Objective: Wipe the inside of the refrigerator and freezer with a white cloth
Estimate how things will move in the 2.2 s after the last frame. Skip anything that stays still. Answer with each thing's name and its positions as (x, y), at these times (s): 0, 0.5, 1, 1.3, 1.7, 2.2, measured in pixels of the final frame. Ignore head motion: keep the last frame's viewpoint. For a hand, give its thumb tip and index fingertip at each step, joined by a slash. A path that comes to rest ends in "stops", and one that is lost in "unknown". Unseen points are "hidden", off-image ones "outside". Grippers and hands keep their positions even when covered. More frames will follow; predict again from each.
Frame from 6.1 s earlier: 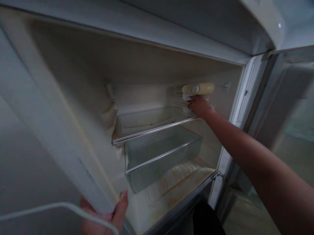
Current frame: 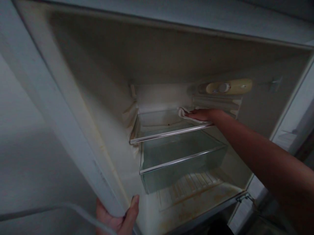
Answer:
white cloth: (186, 115) (191, 113) (152, 132) (137, 127) (213, 122) (149, 135)
right hand: (184, 115)/(187, 114) (191, 114)/(194, 111) (143, 130)/(142, 128) (132, 138)/(142, 136) (211, 124)/(212, 126) (145, 158)/(142, 136)

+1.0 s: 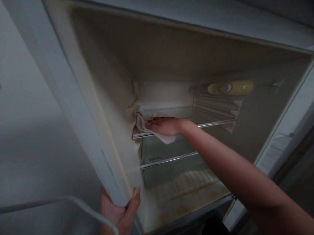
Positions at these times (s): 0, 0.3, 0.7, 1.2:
white cloth: (153, 129) (139, 122) (213, 121) (150, 131)
right hand: (145, 126)/(144, 125) (134, 133)/(143, 132) (211, 123)/(211, 125) (146, 153)/(144, 132)

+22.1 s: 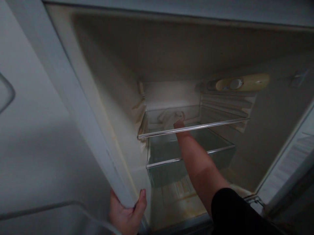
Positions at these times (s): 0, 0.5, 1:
white cloth: hidden (173, 120) (200, 121)

